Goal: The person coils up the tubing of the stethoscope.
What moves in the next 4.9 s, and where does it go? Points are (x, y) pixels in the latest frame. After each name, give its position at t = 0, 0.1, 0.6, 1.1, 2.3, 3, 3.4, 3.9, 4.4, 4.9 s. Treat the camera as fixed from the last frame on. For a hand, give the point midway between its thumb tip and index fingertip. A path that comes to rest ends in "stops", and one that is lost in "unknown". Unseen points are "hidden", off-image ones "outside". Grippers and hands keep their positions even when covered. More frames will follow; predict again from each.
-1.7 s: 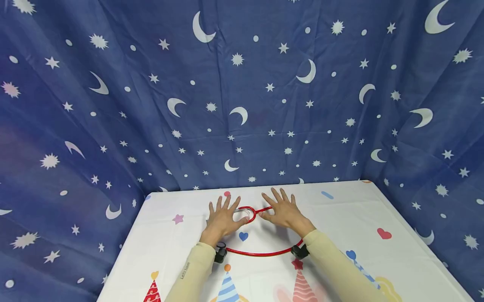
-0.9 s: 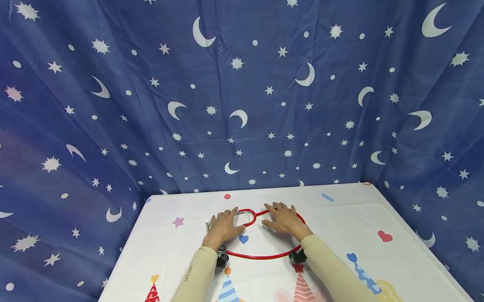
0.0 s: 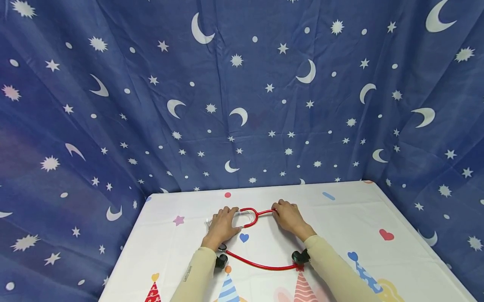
red stethoscope: (257, 215) (257, 214) (256, 207) (259, 203) (253, 205) (258, 213) (269, 225) (278, 230) (278, 227) (275, 224)
left hand: (239, 219) (239, 219) (235, 216) (236, 216) (233, 214) (238, 219) (247, 227) (256, 232) stops
right hand: (272, 211) (272, 210) (272, 204) (274, 201) (284, 198) (282, 198) (278, 197) (268, 200) (260, 204) (255, 209)

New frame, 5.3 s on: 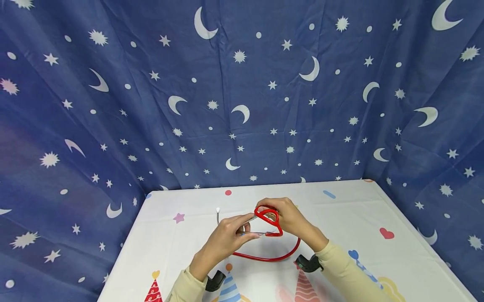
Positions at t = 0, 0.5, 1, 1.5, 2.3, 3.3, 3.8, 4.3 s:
red stethoscope: (275, 220) (265, 210) (255, 203) (255, 205) (241, 203) (257, 216) (261, 221) (266, 228)
left hand: (258, 228) (249, 217) (243, 211) (242, 212) (230, 210) (244, 221) (248, 225) (253, 230)
right hand: (258, 211) (259, 221) (260, 230) (262, 229) (270, 230) (266, 215) (261, 210) (260, 208)

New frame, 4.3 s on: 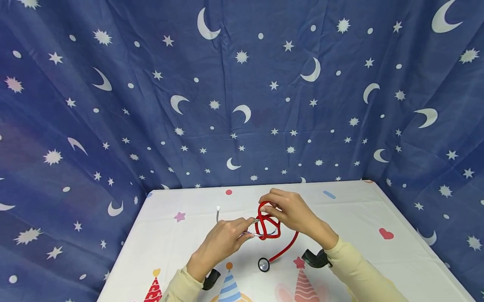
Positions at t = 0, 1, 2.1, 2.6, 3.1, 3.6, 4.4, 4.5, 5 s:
red stethoscope: (267, 226) (273, 231) (256, 210) (249, 203) (249, 203) (240, 198) (242, 200) (244, 201) (250, 206)
left hand: (254, 229) (258, 235) (244, 217) (240, 211) (240, 210) (233, 205) (234, 208) (234, 208) (240, 212)
right hand: (261, 207) (265, 210) (267, 216) (266, 226) (264, 233) (265, 240) (271, 233) (271, 232) (270, 225)

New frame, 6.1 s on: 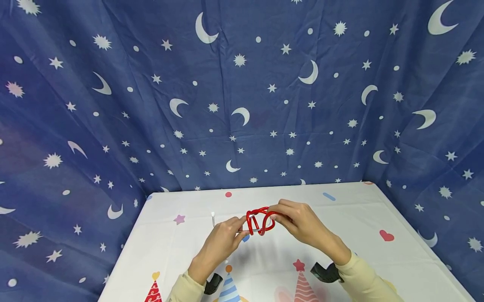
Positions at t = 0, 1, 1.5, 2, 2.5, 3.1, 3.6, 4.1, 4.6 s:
red stethoscope: (260, 221) (265, 226) (269, 233) (272, 234) (261, 217) (241, 201) (235, 199) (241, 205) (248, 209)
left hand: (249, 226) (253, 231) (258, 237) (260, 237) (250, 226) (234, 211) (229, 209) (233, 212) (239, 217)
right hand: (269, 217) (267, 213) (267, 212) (268, 214) (266, 216) (261, 223) (261, 228) stops

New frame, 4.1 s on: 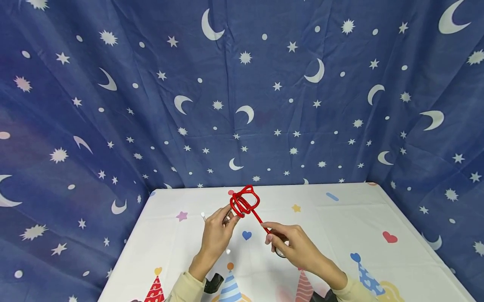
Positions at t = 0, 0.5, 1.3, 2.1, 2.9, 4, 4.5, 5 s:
red stethoscope: (244, 203) (251, 208) (254, 209) (259, 211) (263, 216) (263, 222) stops
left hand: (237, 211) (242, 216) (245, 217) (249, 220) (256, 224) (253, 229) (249, 230) (247, 228)
right hand: (262, 232) (262, 229) (265, 227) (268, 224) (270, 218) (273, 212) (269, 215) (269, 216)

